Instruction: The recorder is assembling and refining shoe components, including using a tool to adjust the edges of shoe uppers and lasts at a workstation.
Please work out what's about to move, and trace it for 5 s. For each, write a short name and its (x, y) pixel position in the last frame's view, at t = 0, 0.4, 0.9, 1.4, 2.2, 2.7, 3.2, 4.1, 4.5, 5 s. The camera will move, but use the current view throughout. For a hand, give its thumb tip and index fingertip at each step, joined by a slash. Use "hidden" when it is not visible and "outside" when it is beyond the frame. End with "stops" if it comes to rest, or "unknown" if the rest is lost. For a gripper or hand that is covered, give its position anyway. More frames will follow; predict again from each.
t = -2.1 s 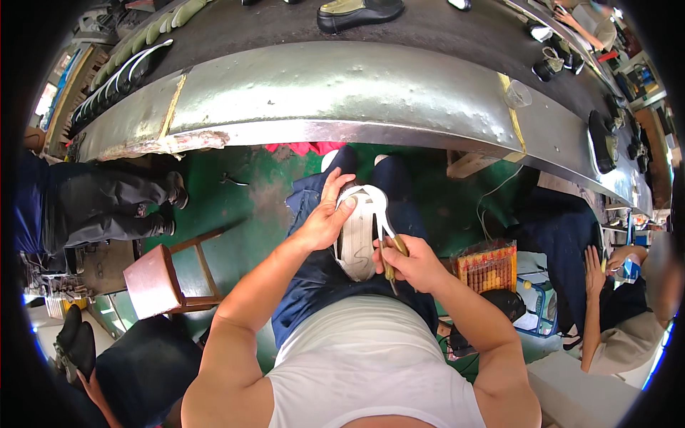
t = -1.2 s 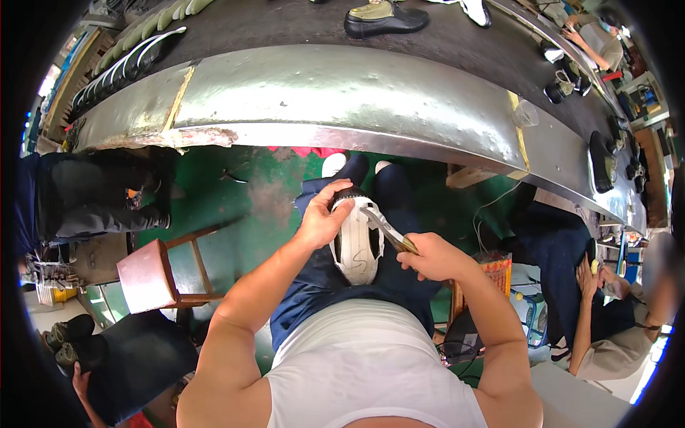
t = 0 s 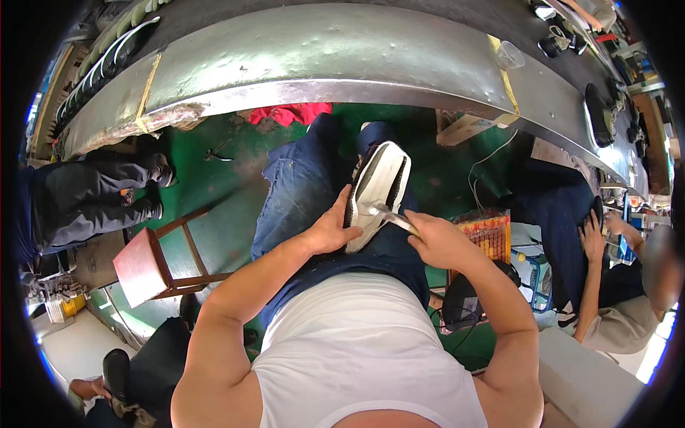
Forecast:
metal lasting pliers: (394, 218) (375, 217) (389, 192) (386, 175) (425, 200) (409, 198) (389, 197) (392, 211) (405, 166) (378, 222)
black shoe on last, white sole: (377, 195) (371, 195) (371, 191) (368, 193) (365, 170) (356, 203) (362, 204) stops
left hand: (360, 232)/(349, 187) (341, 181)/(350, 184) (353, 191)/(351, 167) (365, 207)/(369, 176) (341, 190)/(334, 135) (351, 196)/(348, 175) (351, 187)/(348, 184) (376, 179)/(368, 172) (381, 185)/(356, 173) (381, 182)/(355, 173)
right hand: (413, 239)/(407, 212) (389, 236)/(394, 226) (401, 212)/(405, 201) (387, 188)/(399, 188) (417, 216)/(411, 214) (410, 219)/(412, 218) (396, 219)/(405, 224) (395, 225)/(385, 230) (409, 183)/(407, 193) (389, 238)/(395, 226)

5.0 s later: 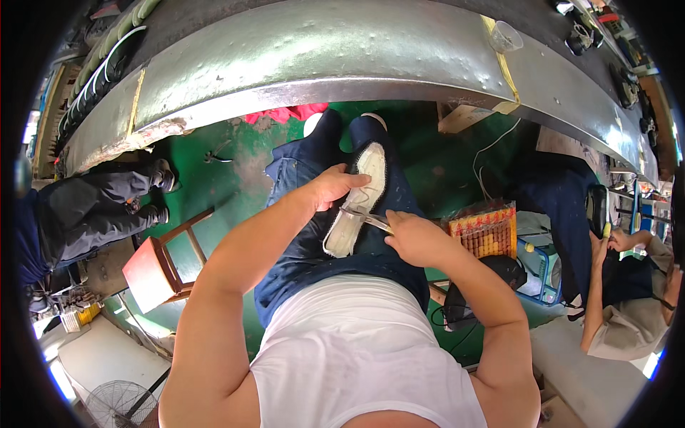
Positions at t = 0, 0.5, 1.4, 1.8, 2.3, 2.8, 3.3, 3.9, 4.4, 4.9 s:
metal lasting pliers: (374, 220) (380, 236) (384, 209) (464, 108) (458, 65) (455, 74) (460, 82) (464, 56) (400, 178) (420, 182)
black shoe on last, white sole: (356, 200) (360, 202) (358, 200) (324, 65) outside outside stops
black shoe on last, white sole: hidden hidden outside outside outside outside outside (215, 55) (224, 88) (348, 202)
black shoe on last, white sole: hidden hidden outside outside outside outside outside (166, 60) (167, 68) (167, 68)
left hand: (375, 179)/(350, 170) (361, 205)/(352, 174) (353, 227)/(335, 183) (302, 98)/(302, 67) outside outside outside (196, 112)/(173, 111) (207, 123)/(230, 117) (341, 218)/(322, 181)
right hand: (385, 238)/(392, 224) (394, 252)/(401, 246) (391, 224)/(401, 220) (463, 125)/(478, 107) (469, 83)/(485, 68) (466, 91)/(482, 71) (471, 97)/(486, 74) (467, 71)/(483, 56) (396, 198)/(408, 186) (410, 196)/(411, 202)

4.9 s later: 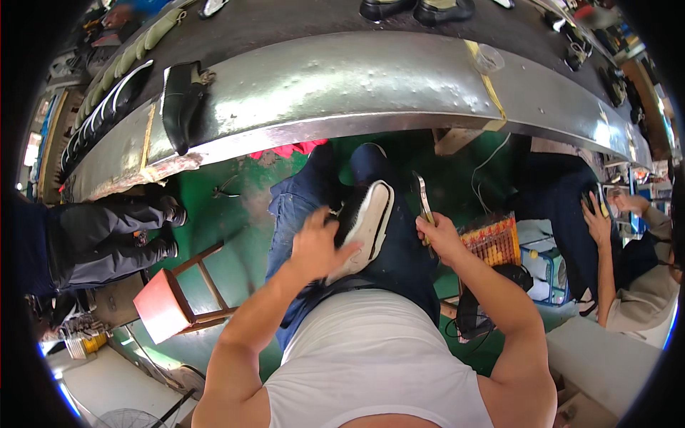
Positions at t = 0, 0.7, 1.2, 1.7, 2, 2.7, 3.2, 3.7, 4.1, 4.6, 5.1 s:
metal lasting pliers: (425, 205) (373, 218) (350, 208) (370, 182) (348, 184) (400, 216) (393, 250) (377, 248) (387, 216) (405, 199) (384, 218)
black shoe on last, white sole: (361, 230) (347, 225) (338, 226) (351, 241) (354, 242) (369, 222) (377, 221) (371, 217) (375, 218) (374, 218) (370, 224)
left hand: (356, 245)/(335, 211) (332, 193)/(331, 170) (310, 194)/(307, 177) (343, 257)/(324, 208) (351, 256)/(323, 215) (347, 236)/(354, 213) (362, 266)/(344, 223) (335, 220)/(341, 216) (356, 231)/(349, 206) (364, 236)/(367, 208) (355, 248)/(337, 224)
right hand: (417, 219)/(418, 225) (377, 242)/(372, 234) (355, 222)/(363, 217) (359, 214)/(357, 201) (345, 207)/(348, 197) (383, 238)/(388, 226) (414, 263)/(406, 240) (390, 260)/(392, 251) (406, 231)/(408, 215) (408, 215)/(412, 207) (392, 232)/(403, 232)

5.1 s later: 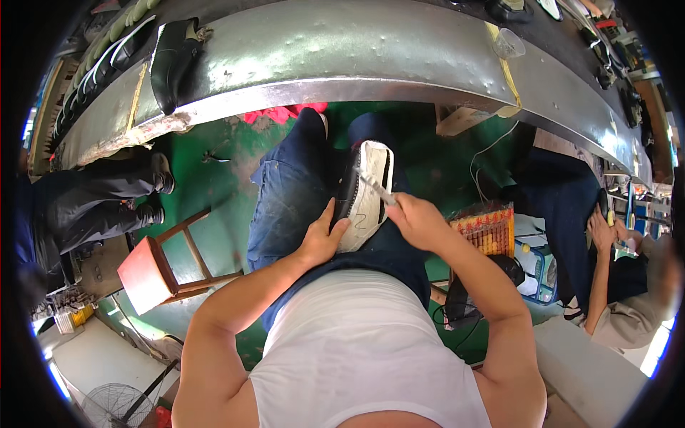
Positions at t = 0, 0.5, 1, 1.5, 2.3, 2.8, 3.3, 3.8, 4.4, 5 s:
metal lasting pliers: (381, 192) (394, 195) (407, 198) (386, 203) (379, 195) (391, 202) (382, 170) (380, 232) (355, 228) (378, 240)
left hand: (347, 221)/(329, 194) (335, 226)/(324, 175) (365, 198)/(365, 163) (349, 205)/(351, 196) (353, 192)/(339, 166) (358, 197)/(364, 172) (356, 196)/(340, 162) (359, 192)/(347, 171) (361, 194)/(352, 171) (352, 230)/(339, 198)
right hand: (388, 207)/(399, 208) (401, 216)/(399, 218) (407, 220)/(409, 212) (399, 225)/(411, 225) (378, 215)/(380, 216) (394, 216)/(392, 229) (383, 180)/(396, 196) (393, 246)/(402, 240) (370, 241)/(386, 229) (389, 251)/(404, 250)

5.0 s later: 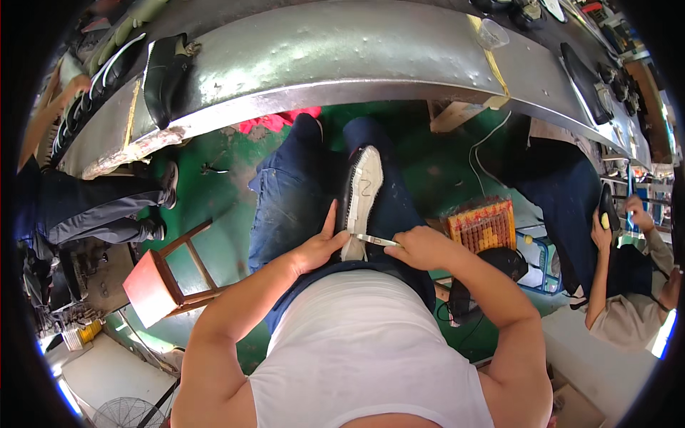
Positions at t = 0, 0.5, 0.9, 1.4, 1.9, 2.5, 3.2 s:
metal lasting pliers: (377, 241) (378, 215) (401, 208) (391, 203) (391, 197) (394, 194) (406, 188)
black shoe on last, white sole: (362, 201) (360, 198) (328, 187) outside outside stops
black shoe on last, white sole: (166, 77) (166, 77) (166, 77) (166, 77) (170, 75) (192, 134) (355, 197)
left hand: (351, 232)/(337, 202) (355, 231)/(335, 196) (303, 229)/(306, 186) outside (171, 82)/(149, 81) (195, 180)/(195, 142) (368, 149)/(360, 136)
right hand: (388, 251)/(404, 249) (389, 234)/(398, 235) (405, 217)/(401, 228) (397, 212)/(392, 223) (395, 204)/(391, 217) (397, 200)/(393, 215) (401, 208)/(396, 202)

